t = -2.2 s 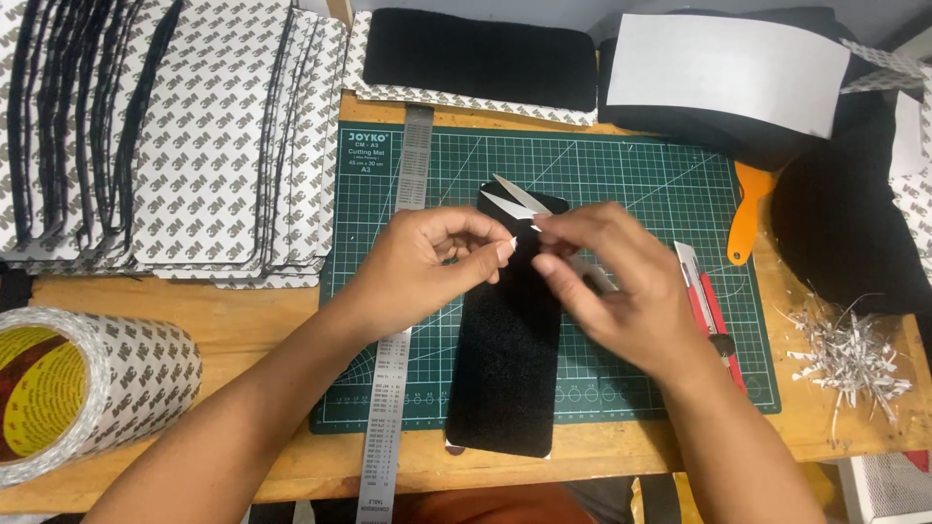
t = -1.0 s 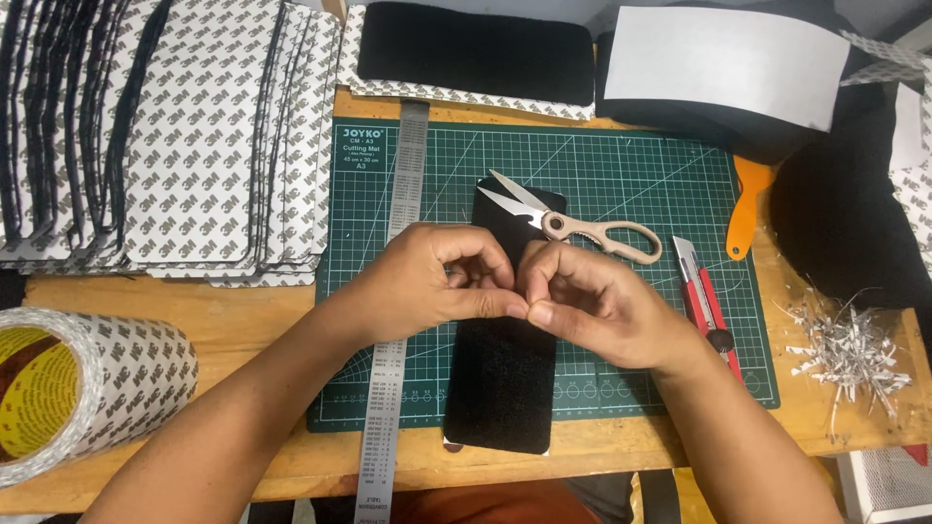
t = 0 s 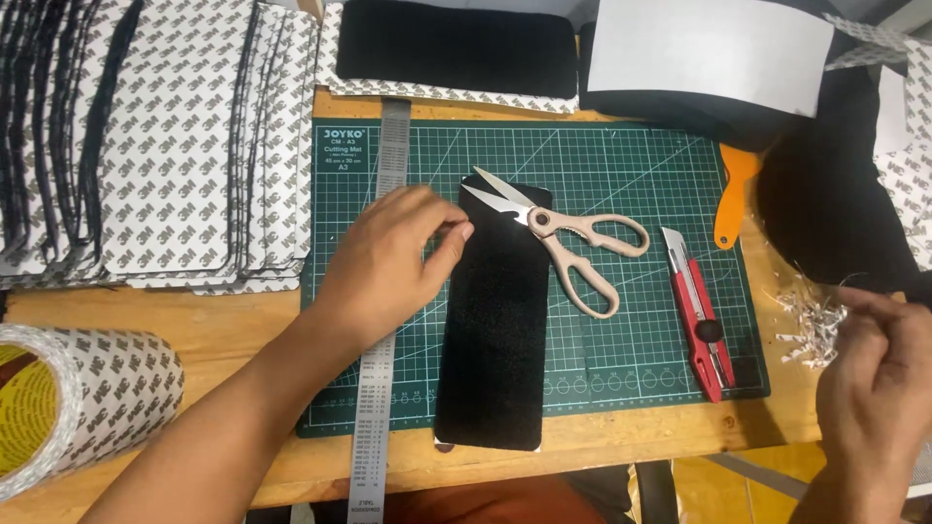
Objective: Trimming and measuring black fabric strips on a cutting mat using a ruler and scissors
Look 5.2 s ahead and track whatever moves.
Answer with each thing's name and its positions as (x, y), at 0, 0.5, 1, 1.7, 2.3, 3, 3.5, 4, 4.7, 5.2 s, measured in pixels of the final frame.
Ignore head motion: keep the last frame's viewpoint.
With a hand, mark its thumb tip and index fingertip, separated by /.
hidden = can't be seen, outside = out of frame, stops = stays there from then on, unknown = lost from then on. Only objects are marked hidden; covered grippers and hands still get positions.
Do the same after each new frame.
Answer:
black fabric strip: (497, 316) (497, 316) (497, 316) (487, 316) (510, 338) (528, 176) (454, 185) (417, 169) (463, 185) (459, 248)
beige-handled scissors: (553, 229) (553, 229) (553, 229) (610, 218) (642, 241) (718, 220) (653, 238) (664, 223) (652, 226) (630, 251)
left hand: (465, 231)/(462, 229) (494, 273)/(455, 209) (493, 275)/(461, 212) (500, 277)/(467, 217) (513, 287)/(525, 214) (261, 159)/(471, 139) (535, 270)/(541, 293) (507, 255)/(519, 272) (520, 276)/(534, 314) (534, 257)/(528, 181)
right hand: (873, 324)/(845, 296) (866, 343)/(865, 313) (552, 285)/(590, 201) (577, 250)/(600, 207) (594, 252)/(605, 236) (675, 198)/(686, 202) (598, 251)/(605, 255) (667, 216)/(620, 210) (596, 248)/(622, 250) (580, 285)/(601, 282)

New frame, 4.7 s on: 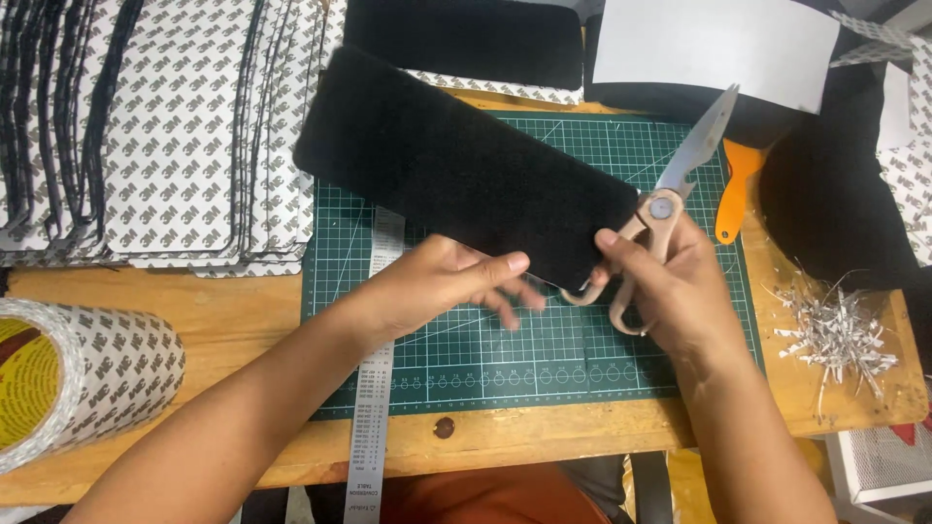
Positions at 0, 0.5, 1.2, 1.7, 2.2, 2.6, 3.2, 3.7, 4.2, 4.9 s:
black fabric strip: (469, 172) (464, 235) (463, 223) (461, 219) (458, 202) (451, 194) stops
beige-handled scissors: (657, 217) (635, 241) (693, 176) (666, 200) (672, 189) (640, 209) (598, 228) (594, 229) stops
left hand: (524, 263)/(537, 303) (539, 245)/(534, 168) (586, 225)/(569, 216) (586, 206)/(580, 191) (577, 258)/(561, 256) (570, 212)/(564, 216) (564, 187)/(564, 187) (562, 189)/(558, 191) stops
right hand: (600, 239)/(626, 242) (583, 275)/(604, 272) (707, 233)/(650, 169) (653, 295)/(630, 193) (658, 263)/(635, 196) (633, 286)/(614, 241) (606, 305)/(568, 241) (600, 305)/(574, 273) (594, 301)/(569, 255) (593, 297)/(567, 248)

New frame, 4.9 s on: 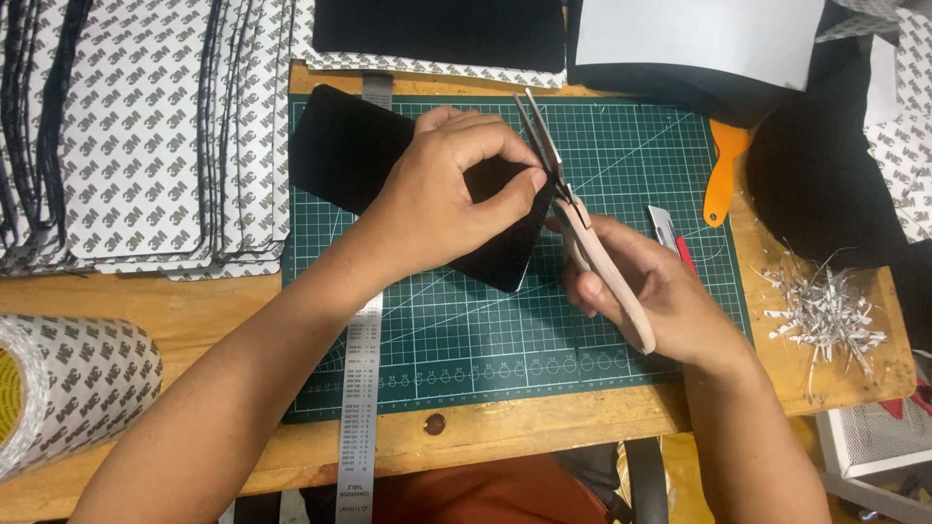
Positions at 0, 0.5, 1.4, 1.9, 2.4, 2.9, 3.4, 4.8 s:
black fabric strip: (422, 185) (424, 190) (519, 304) (557, 275) (524, 290) (518, 315) (501, 324) (487, 318)
beige-handled scissors: (572, 214) (621, 176) (629, 168) (721, 152) (704, 152) (646, 162) (624, 164) (590, 221)
left hand: (539, 178)/(537, 183) (558, 231)/(547, 234) (576, 479)/(578, 457) (508, 170)/(460, 124) (509, 169)/(508, 155) (536, 201)/(537, 180) (523, 205)/(537, 184) (518, 193)/(531, 182)
right hand: (578, 286)/(551, 237) (602, 243)/(587, 190) (567, 249)/(608, 184) (618, 209)/(678, 156) (606, 211)/(657, 160) (575, 230)/(614, 177) (578, 243)/(598, 184) (600, 300)/(578, 243)

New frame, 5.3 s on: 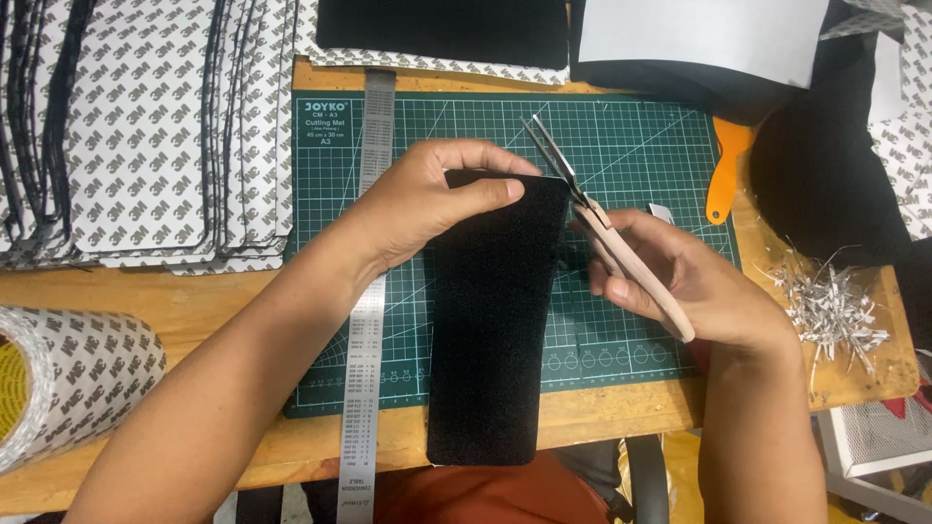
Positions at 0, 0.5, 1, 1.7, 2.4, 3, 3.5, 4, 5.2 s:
black fabric strip: (492, 314) (489, 315) (486, 315) (481, 320) (514, 329) (506, 292) (519, 311) (473, 181) (425, 203)
beige-handled scissors: (594, 218) (596, 219) (599, 222) (599, 225) (653, 154) (723, 131) (704, 158) (662, 153) (602, 212)
left hand: (524, 190)/(538, 179) (524, 189)/(538, 179) (526, 193)/(538, 183) (525, 196)/(538, 185) (535, 221)/(545, 178) (542, 210)/(565, 200) (563, 246)/(584, 204) (495, 157)/(508, 146) (548, 180)/(551, 171)
right hand: (606, 293)/(582, 238) (607, 288)/(586, 240) (610, 291)/(587, 241) (614, 287)/(594, 231) (605, 227)/(639, 181) (652, 189)/(683, 148) (633, 232)/(661, 166) (608, 226)/(627, 174) (610, 287)/(580, 239)

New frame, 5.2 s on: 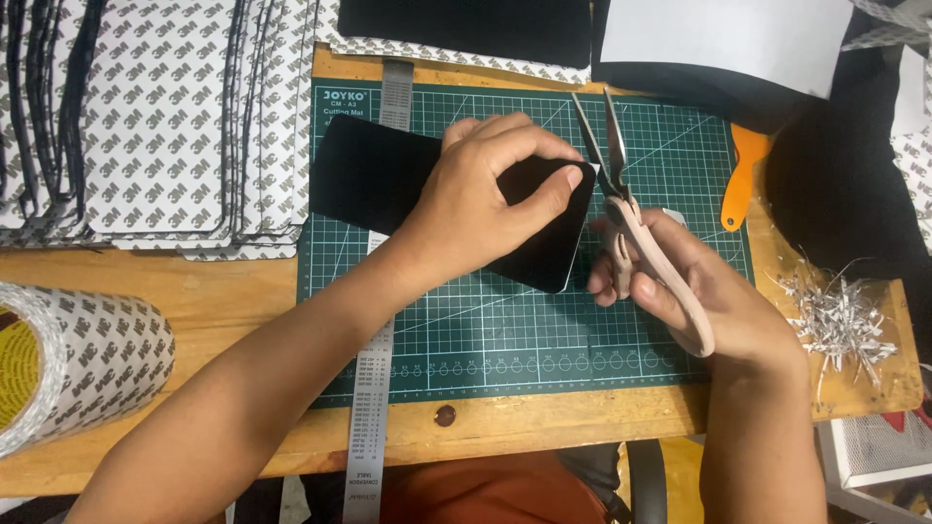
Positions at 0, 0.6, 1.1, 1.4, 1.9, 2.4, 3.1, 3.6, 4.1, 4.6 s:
left hand: (575, 179)/(578, 170) (576, 181)/(576, 171) (575, 177)/(573, 170) (574, 176)/(572, 169) (576, 173)/(574, 166) (576, 169)/(572, 166) (573, 172)/(569, 167) (577, 177)/(573, 172) (580, 188)/(574, 184) (583, 199)/(562, 182)
right hand: (632, 289)/(601, 240) (623, 290)/(603, 247) (614, 282)/(596, 249) (612, 281)/(596, 247) (611, 281)/(597, 248) (602, 283)/(594, 249) (607, 273)/(597, 248) (619, 277)/(605, 247) (627, 288)/(611, 246) (637, 297)/(619, 251)

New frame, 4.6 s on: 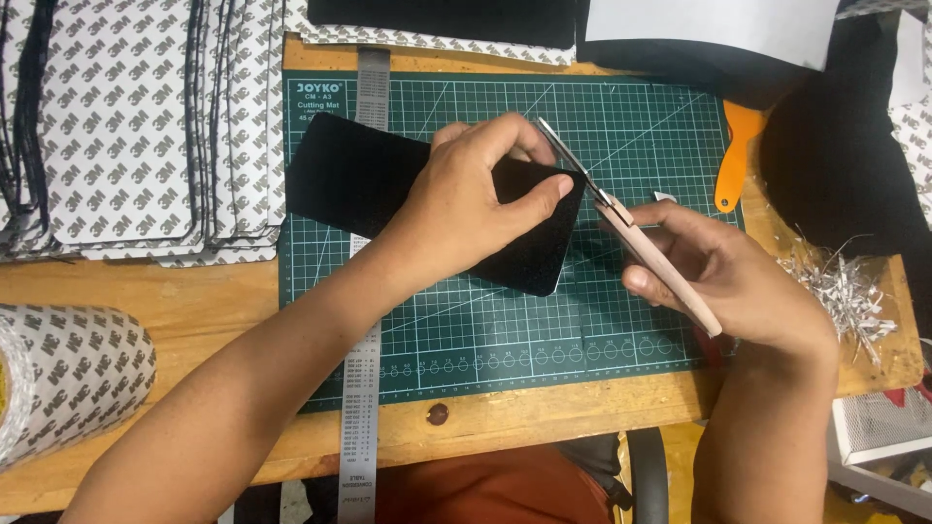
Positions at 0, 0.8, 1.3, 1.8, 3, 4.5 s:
beige-handled scissors: (615, 215) (618, 217) (620, 212) (626, 167) (594, 189) (643, 171)
left hand: (568, 187)/(545, 170) (566, 190)/(541, 173) (563, 193)/(532, 167) (558, 193)/(551, 128) (546, 167)/(541, 179) (494, 225)/(504, 220)
right hand: (628, 286)/(609, 239) (627, 289)/(610, 245) (629, 280)/(617, 237) (596, 237)/(633, 168) (593, 228)/(619, 161) (511, 231)/(499, 193)

